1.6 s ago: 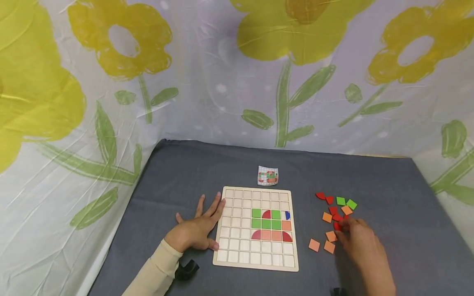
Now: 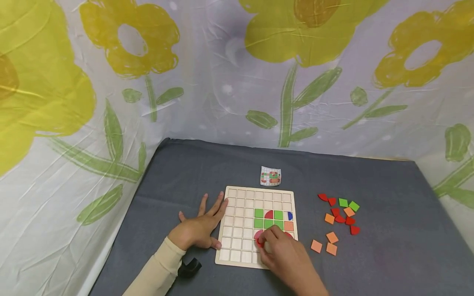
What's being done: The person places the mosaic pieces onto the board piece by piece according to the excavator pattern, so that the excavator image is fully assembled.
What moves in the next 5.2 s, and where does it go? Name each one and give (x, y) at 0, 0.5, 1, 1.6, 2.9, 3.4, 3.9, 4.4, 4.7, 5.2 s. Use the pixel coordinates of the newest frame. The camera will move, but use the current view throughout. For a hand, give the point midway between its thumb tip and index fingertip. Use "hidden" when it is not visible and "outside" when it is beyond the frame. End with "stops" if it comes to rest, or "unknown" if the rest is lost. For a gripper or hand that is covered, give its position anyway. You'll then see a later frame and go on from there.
orange square tile: (316, 246) (316, 246) (316, 246) (316, 246) (316, 246) (316, 246) (313, 246) (299, 240) (279, 243) (269, 245)
right hand: (255, 244) (253, 246) (254, 246) (253, 245) (299, 236) (305, 244) (303, 244) (290, 239) (273, 244) (264, 248)

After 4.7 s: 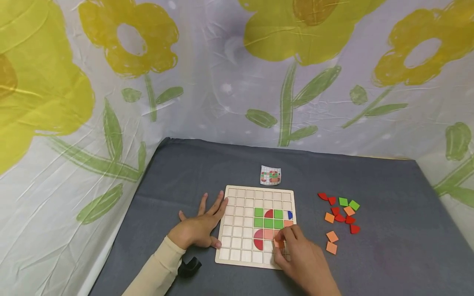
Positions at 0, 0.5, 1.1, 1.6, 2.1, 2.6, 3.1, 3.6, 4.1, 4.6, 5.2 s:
orange square tile: (278, 243) (269, 244) stops
orange square tile: (333, 236) (333, 236) (333, 236) (333, 236) (333, 236) (333, 236) (333, 236) (330, 236) (317, 236) (296, 238) (282, 245)
right hand: (273, 243) (264, 247) (263, 247) (262, 246) (262, 246) (281, 235) (318, 231) (318, 233) (306, 234) (288, 236) (274, 248)

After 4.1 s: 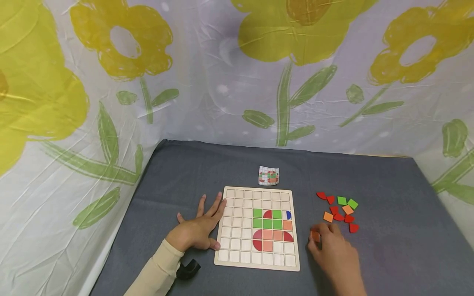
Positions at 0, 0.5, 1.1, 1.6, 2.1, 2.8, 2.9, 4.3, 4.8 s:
orange square tile: (315, 236) (295, 238) (281, 246) stops
right hand: (305, 234) (287, 236) (273, 249) (272, 249) (270, 249) (272, 246) (276, 242) (344, 228) (342, 229)

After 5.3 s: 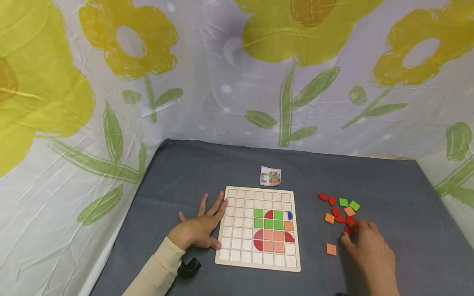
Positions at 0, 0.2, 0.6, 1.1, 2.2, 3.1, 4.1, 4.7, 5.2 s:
red quarter-circle tile: (348, 231) (343, 232) (322, 229) (296, 241) (289, 247) stops
right hand: (340, 229) (336, 229) (316, 228) (289, 243) (282, 249) (281, 251) (297, 236) (311, 226) (328, 222)

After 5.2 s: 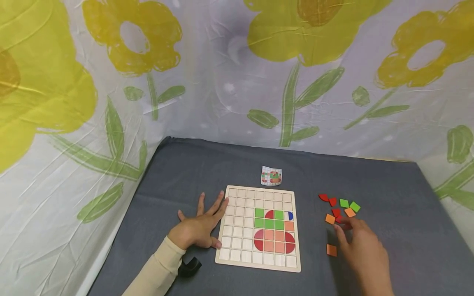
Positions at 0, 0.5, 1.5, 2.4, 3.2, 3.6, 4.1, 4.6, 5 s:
red quarter-circle tile: (324, 197) (324, 197) (322, 197) (319, 198) (292, 194) (272, 195) (261, 201) (259, 205) (259, 205)
right hand: (329, 223) (328, 209) (315, 198) (310, 202) (286, 193) (268, 195) (256, 200) (253, 203) (254, 204)

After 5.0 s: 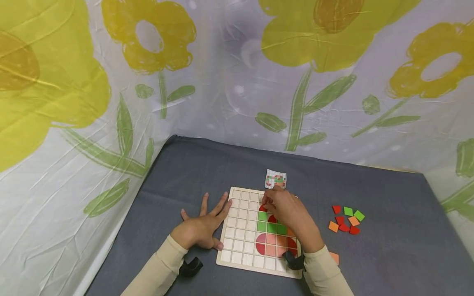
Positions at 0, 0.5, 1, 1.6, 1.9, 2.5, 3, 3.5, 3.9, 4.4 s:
orange square tile: (333, 226) (333, 226) (333, 226) (333, 226) (333, 226) (333, 226) (330, 226) (315, 214) (291, 206) (279, 203)
right hand: (257, 207) (257, 208) (264, 203) (306, 209) (319, 220) (322, 224) (319, 223) (306, 213) (283, 206) (270, 205)

